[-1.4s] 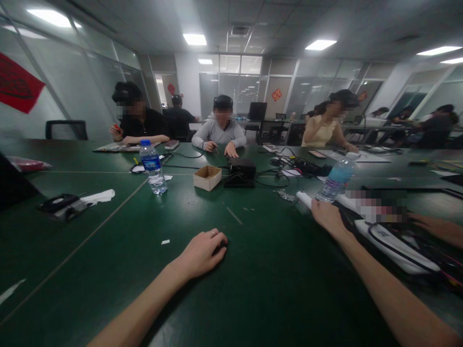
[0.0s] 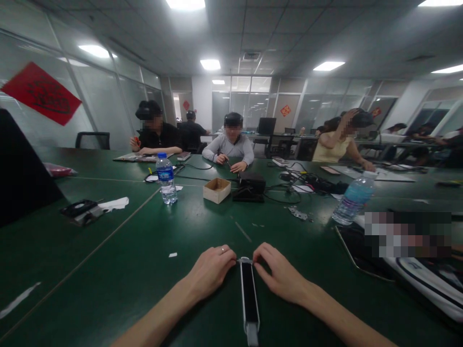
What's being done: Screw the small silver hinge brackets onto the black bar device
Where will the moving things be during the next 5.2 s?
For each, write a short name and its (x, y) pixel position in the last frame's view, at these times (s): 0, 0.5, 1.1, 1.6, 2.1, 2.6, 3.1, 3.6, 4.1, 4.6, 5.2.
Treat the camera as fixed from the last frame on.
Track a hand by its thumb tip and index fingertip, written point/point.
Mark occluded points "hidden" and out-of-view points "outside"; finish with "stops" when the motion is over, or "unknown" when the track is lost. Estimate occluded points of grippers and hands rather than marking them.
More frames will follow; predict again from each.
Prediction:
right hand: (256, 261)/(253, 262) (295, 208)/(310, 206) (284, 208)/(286, 201) (283, 210)/(280, 205) (274, 226)/(268, 218) (281, 227)/(278, 216) (279, 213)/(287, 205) (271, 224)/(269, 216) (292, 235)/(284, 224) (298, 252)/(296, 252) (263, 264)/(262, 266)

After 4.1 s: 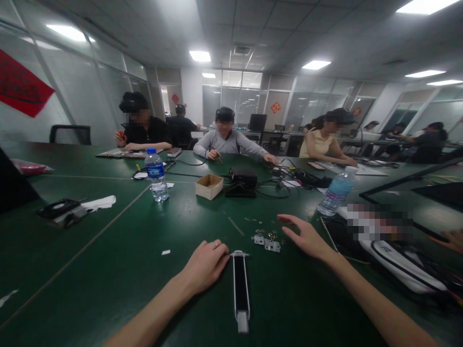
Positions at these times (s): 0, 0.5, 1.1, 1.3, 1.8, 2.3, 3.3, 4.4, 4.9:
right hand: (283, 228)/(276, 219) (288, 244)/(286, 245) (256, 257)/(255, 259) (253, 259)/(252, 260) (252, 259)/(251, 258) (253, 258)/(248, 254) (253, 259)/(248, 257) (250, 258)/(245, 257) (250, 264)/(242, 253)

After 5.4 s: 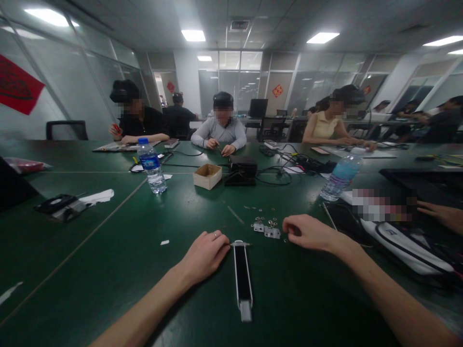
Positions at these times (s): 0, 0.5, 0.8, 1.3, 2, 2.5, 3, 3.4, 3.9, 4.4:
small silver hinge bracket: (272, 233) (272, 233) (271, 233) (270, 232) (268, 231) (275, 230) (292, 215) (289, 220) hidden hidden
right hand: (291, 235)/(288, 237) (287, 245)/(288, 246) (257, 244)/(257, 246) (252, 249)/(249, 246) (261, 235)/(256, 228) (270, 236)/(267, 229) (290, 217)/(289, 217) (282, 220)/(282, 219) (273, 225)/(271, 226) (270, 228)/(270, 228)

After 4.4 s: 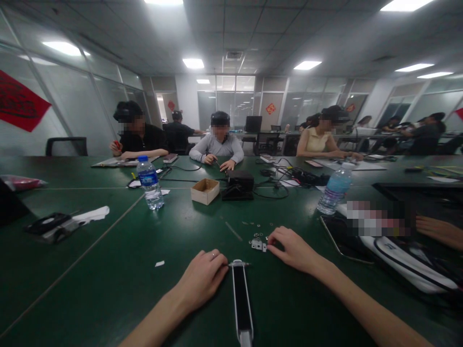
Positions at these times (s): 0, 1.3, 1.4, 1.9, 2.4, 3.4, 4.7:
right hand: (270, 246)/(270, 246) (273, 242)/(272, 242) (273, 243)/(272, 244) (273, 251)/(271, 252) (252, 258)/(250, 261) (252, 270)/(253, 269) (248, 268)/(246, 267)

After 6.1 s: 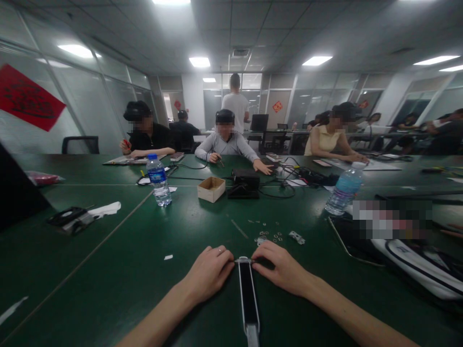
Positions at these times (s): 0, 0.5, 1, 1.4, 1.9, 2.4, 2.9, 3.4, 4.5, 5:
right hand: (255, 264)/(251, 262) (282, 243)/(276, 239) (286, 249)/(287, 251) (266, 257)/(264, 259) (260, 265)/(259, 265) (255, 266)/(251, 258) (255, 265)/(253, 261) (254, 266)/(250, 261) (255, 264)/(252, 263) (269, 247)/(264, 242)

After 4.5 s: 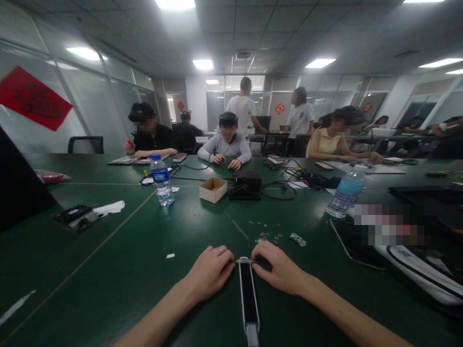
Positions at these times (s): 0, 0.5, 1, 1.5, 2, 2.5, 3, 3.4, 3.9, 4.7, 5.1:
left hand: (232, 263)/(234, 266) (231, 263)/(233, 266) (231, 263)/(234, 266) (230, 264)/(233, 267) (232, 267)/(233, 264) (242, 276)/(245, 276) (240, 274)/(243, 276) (228, 264)/(232, 262) (230, 265)/(233, 263) (249, 276)/(248, 274) (248, 280)/(246, 272)
right hand: (255, 264)/(252, 263) (270, 247)/(265, 242) (280, 239)/(273, 236) (280, 239)/(277, 241) (271, 243)/(268, 247) (252, 274)/(247, 281) (251, 268)/(253, 266) (264, 262)/(260, 261) (260, 267)/(256, 263) (252, 282)/(247, 281) (253, 280)/(246, 278)

